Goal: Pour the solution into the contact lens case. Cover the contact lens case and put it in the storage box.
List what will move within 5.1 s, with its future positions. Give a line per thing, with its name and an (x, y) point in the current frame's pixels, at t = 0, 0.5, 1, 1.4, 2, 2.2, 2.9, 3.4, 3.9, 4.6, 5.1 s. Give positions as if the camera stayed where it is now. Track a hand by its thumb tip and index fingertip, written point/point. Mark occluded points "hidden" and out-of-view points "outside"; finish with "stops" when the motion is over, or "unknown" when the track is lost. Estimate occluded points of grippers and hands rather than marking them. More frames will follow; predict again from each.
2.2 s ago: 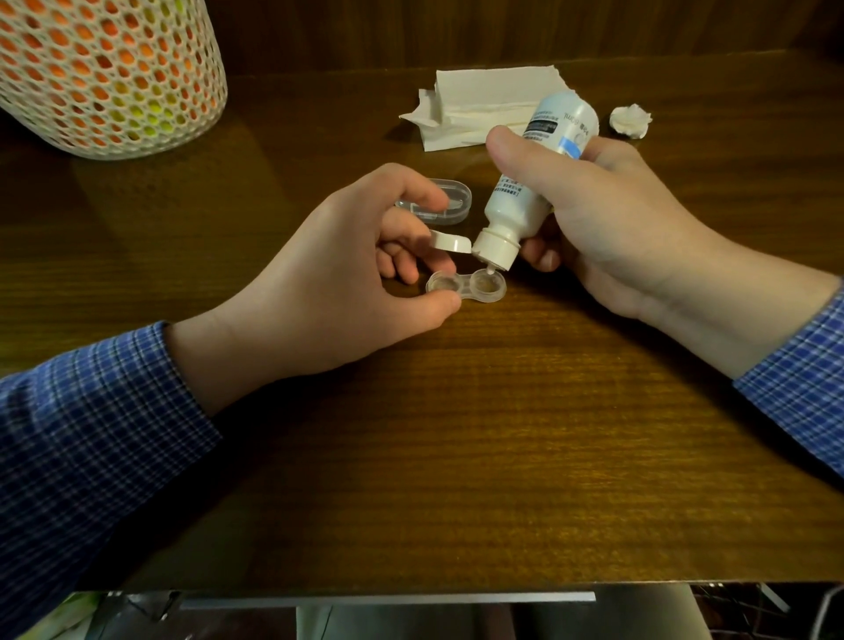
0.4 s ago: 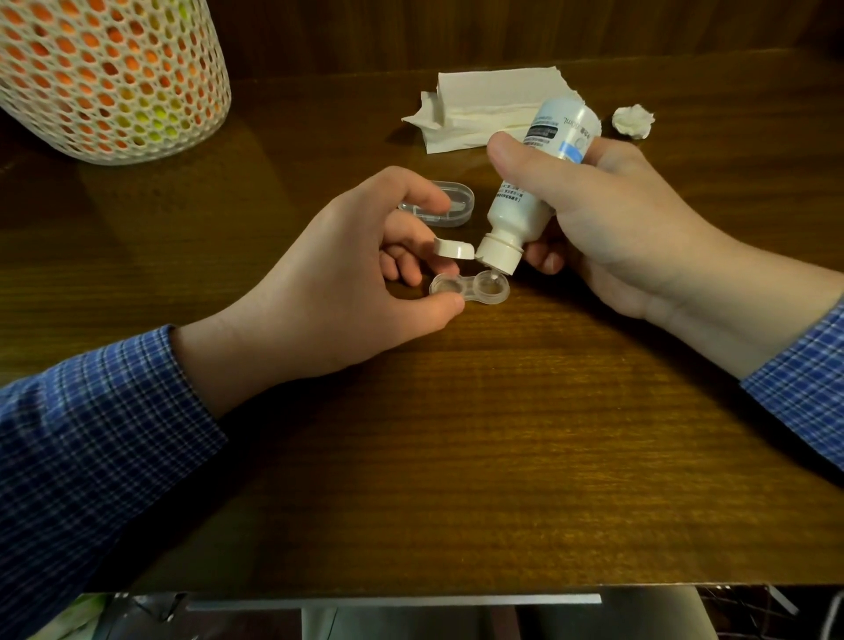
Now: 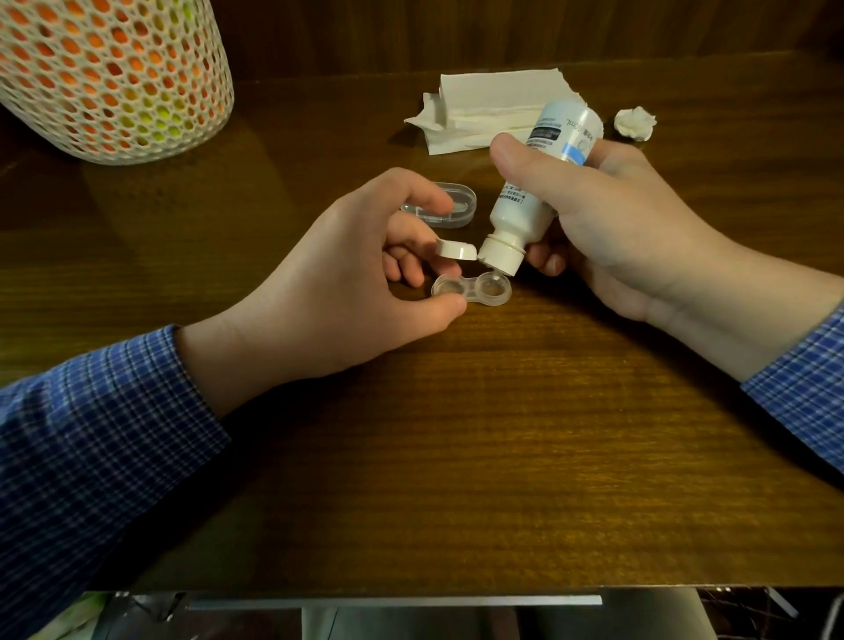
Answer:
white solution bottle: (542, 185) (542, 175) (557, 157) (553, 112) (525, 141) (536, 129) (800, 95) (828, 109) stops
pink lens case cap: hidden hidden hidden hidden hidden hidden (627, 229) (627, 229) (624, 229) (596, 239) (505, 224)
left hand: (474, 300)/(453, 202) (476, 304)/(465, 206) (556, 192)/outside (496, 50)/outside (511, 142)/(471, 17) (527, 149)/(492, 11) (674, 147)/(683, 85) (656, 203)/(661, 139) (480, 315)/(494, 225) (473, 317)/(472, 208) (468, 308)/(466, 202)
right hand: (486, 132)/(502, 167) (521, 109)/(522, 162) (558, 88)/(505, 135) (582, 74)/(505, 136) (531, 113)/(487, 181) (544, 116)/(497, 180) (754, 112)/(805, 71) outside (599, 235)/(597, 191) (592, 258)/(565, 240) (496, 245)/(502, 210)

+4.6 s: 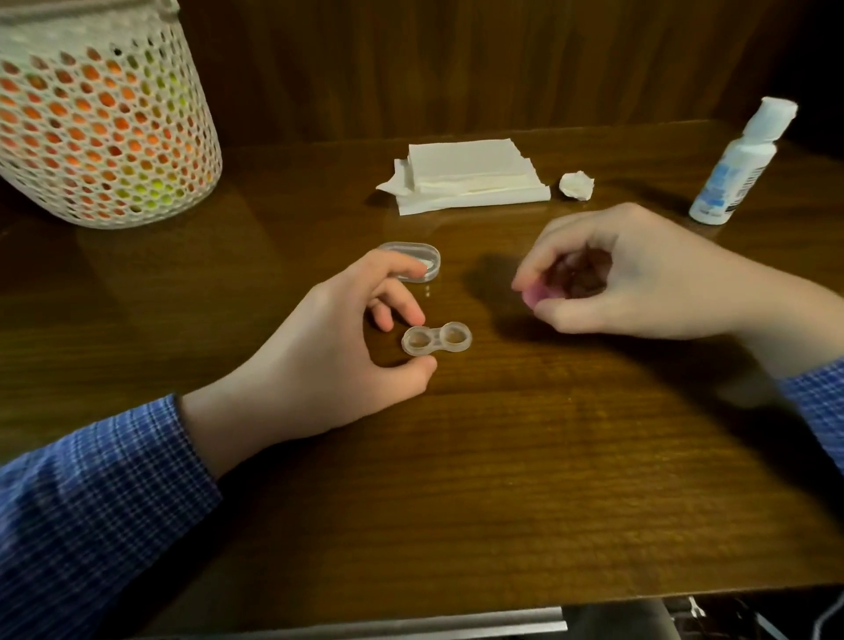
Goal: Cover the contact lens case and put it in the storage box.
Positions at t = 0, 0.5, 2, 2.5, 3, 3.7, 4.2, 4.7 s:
pink lens case cap: (538, 293) (462, 281) (453, 335) (452, 335) (454, 336) (453, 336) stops
right hand: (535, 310)/(513, 294) (456, 299)/(458, 270) (448, 355)/(447, 336) (455, 354)/(453, 347) (455, 355)/(450, 346) (454, 354)/(446, 348) (456, 350)/(441, 349) (448, 355)/(440, 350)

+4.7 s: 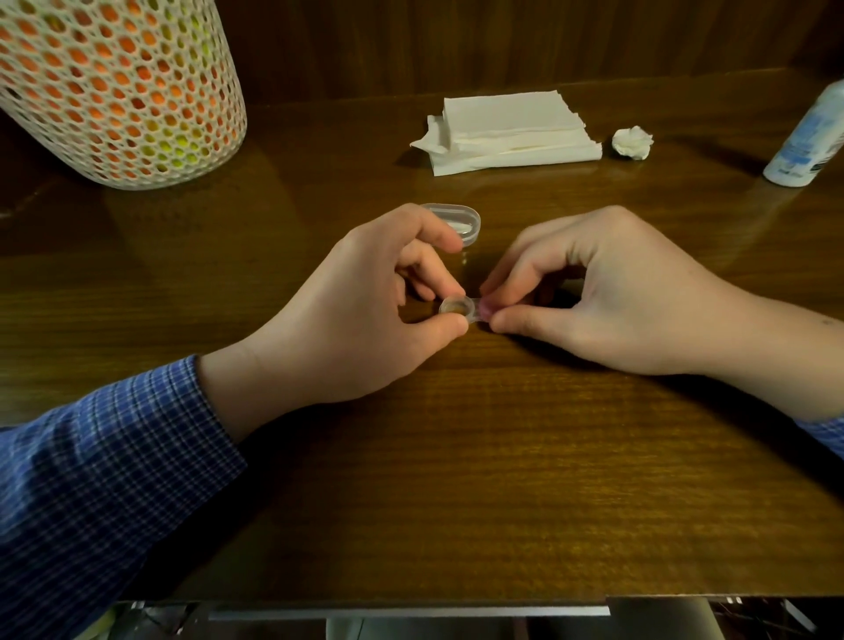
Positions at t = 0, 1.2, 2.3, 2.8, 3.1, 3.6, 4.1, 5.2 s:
pink lens case cap: (492, 309) (484, 308) (469, 292) (452, 306) stops
pink lens case cap: hidden hidden hidden hidden hidden (581, 238) (561, 232) (511, 260)
left hand: (476, 319)/(468, 242) (466, 322)/(456, 255) (459, 318)/(460, 229) (482, 314)/(465, 218) (481, 318)/(465, 220) (478, 315)/(460, 211) (472, 318)/(461, 233) (467, 324)/(466, 276)
right hand: (492, 325)/(483, 320) (477, 324)/(474, 327) (482, 312)/(477, 276) (477, 323)/(467, 253) (495, 299)/(486, 235) (556, 250)/(561, 217) (547, 234)/(526, 217) (509, 280)/(505, 254)

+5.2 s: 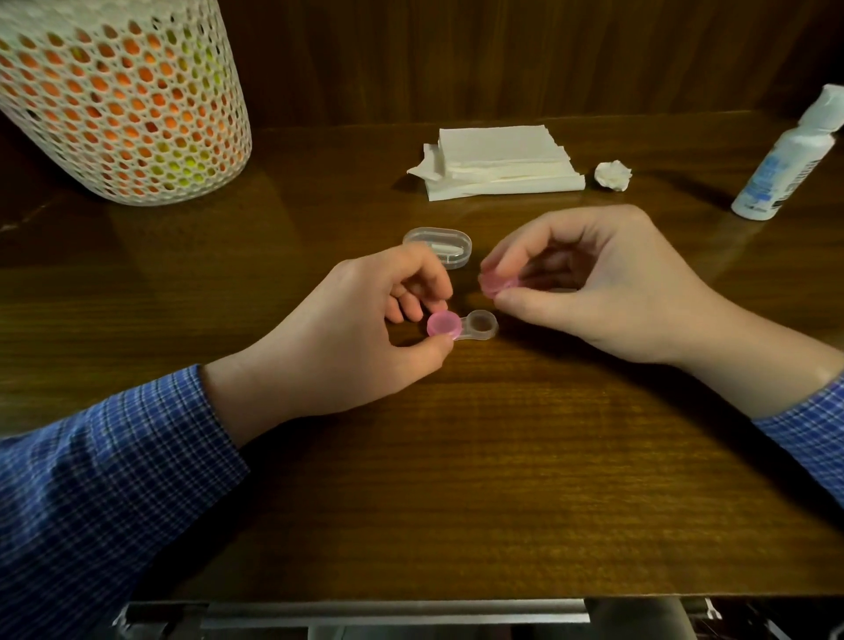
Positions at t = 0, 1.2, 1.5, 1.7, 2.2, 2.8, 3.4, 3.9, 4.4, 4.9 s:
pink lens case cap: (498, 282) (486, 319) (484, 320) (481, 322) (482, 322) (481, 325) (478, 325) (473, 325) (479, 325) (482, 326)
left hand: (457, 340)/(457, 296) (452, 340)/(456, 327) (450, 339)/(458, 326) stops
right hand: (497, 301)/(493, 277) (484, 337)/(474, 324) (479, 343)/(472, 325) (473, 345)/(475, 328) (468, 343)/(481, 335) (483, 342)/(483, 340) (471, 345)/(480, 342) (464, 344)/(476, 341) (477, 345)/(477, 341) (481, 346)/(478, 342)

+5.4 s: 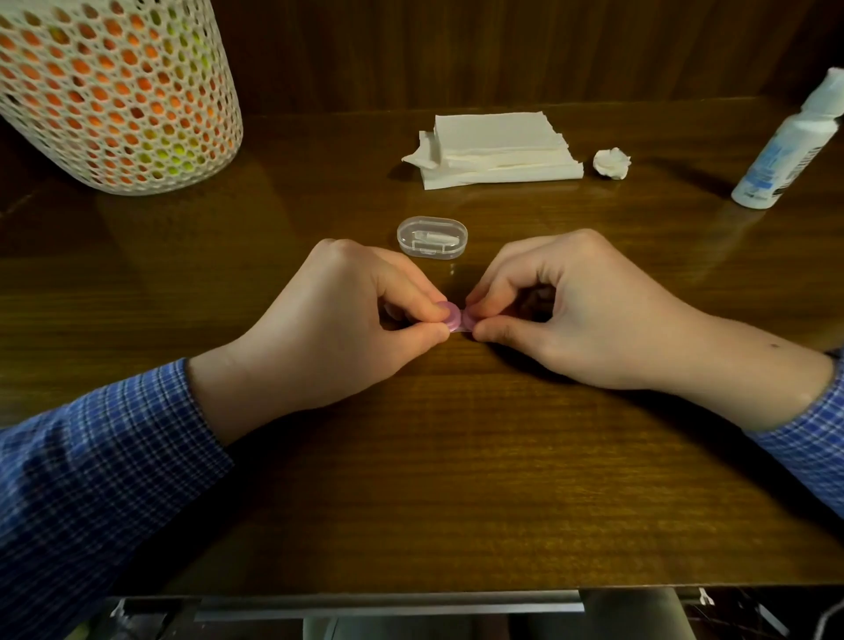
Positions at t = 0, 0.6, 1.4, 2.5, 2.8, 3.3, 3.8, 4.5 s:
clear contact lens case base: (462, 325) (462, 325) (459, 320) (460, 317) (460, 317) (460, 317) (460, 317) (465, 264)
pink lens case cap: (446, 317) (446, 317) (441, 314) (441, 311) (441, 311) (441, 311) (441, 311) (448, 258)
pink lens case cap: (475, 319) (475, 318) (479, 316) (479, 315) (479, 315) (479, 315) (479, 315) (481, 263)
clear hinged storage box: (433, 238) (433, 238) (433, 238) (418, 243) (422, 241) (438, 253) (422, 235) (412, 236)
left hand: (451, 324)/(462, 312) (453, 324)/(463, 313) (446, 320)/(463, 301) (406, 259)/(405, 224) (405, 254)/(402, 224) (415, 275)/(404, 186) (402, 261)/(381, 181) (408, 273)/(383, 185)
right hand: (471, 332)/(466, 328) (475, 335)/(467, 328) (468, 260)/(464, 251) (420, 243)/(409, 240) (414, 237)/(414, 248) (465, 166)/(446, 175) (489, 153)/(473, 170) (491, 267)/(471, 255)

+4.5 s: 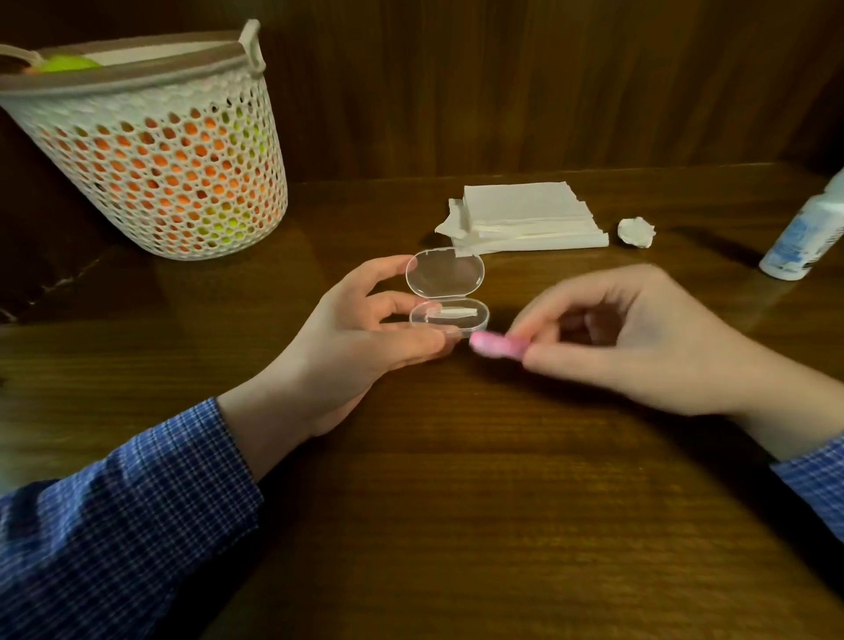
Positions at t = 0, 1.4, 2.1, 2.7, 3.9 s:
clear contact lens case base: (502, 348) (483, 337) (493, 344) (486, 353) (497, 361)
pink lens case cap: (487, 343) (464, 334) (472, 339) (468, 350) (480, 358)
pink lens case cap: (518, 347) (503, 332) (513, 340) (506, 351) (514, 356)
clear hinged storage box: (448, 311) (481, 329) (492, 336) (487, 347) (497, 355)
left hand: (447, 352)/(420, 261) (471, 371)/(456, 281) (482, 370)/(480, 300) (459, 335)/(465, 315) (477, 369)/(493, 341)
right hand: (530, 356)/(509, 340) (506, 316)/(515, 306) (529, 268)/(483, 305) (506, 332)/(482, 320) (503, 381)/(499, 345)

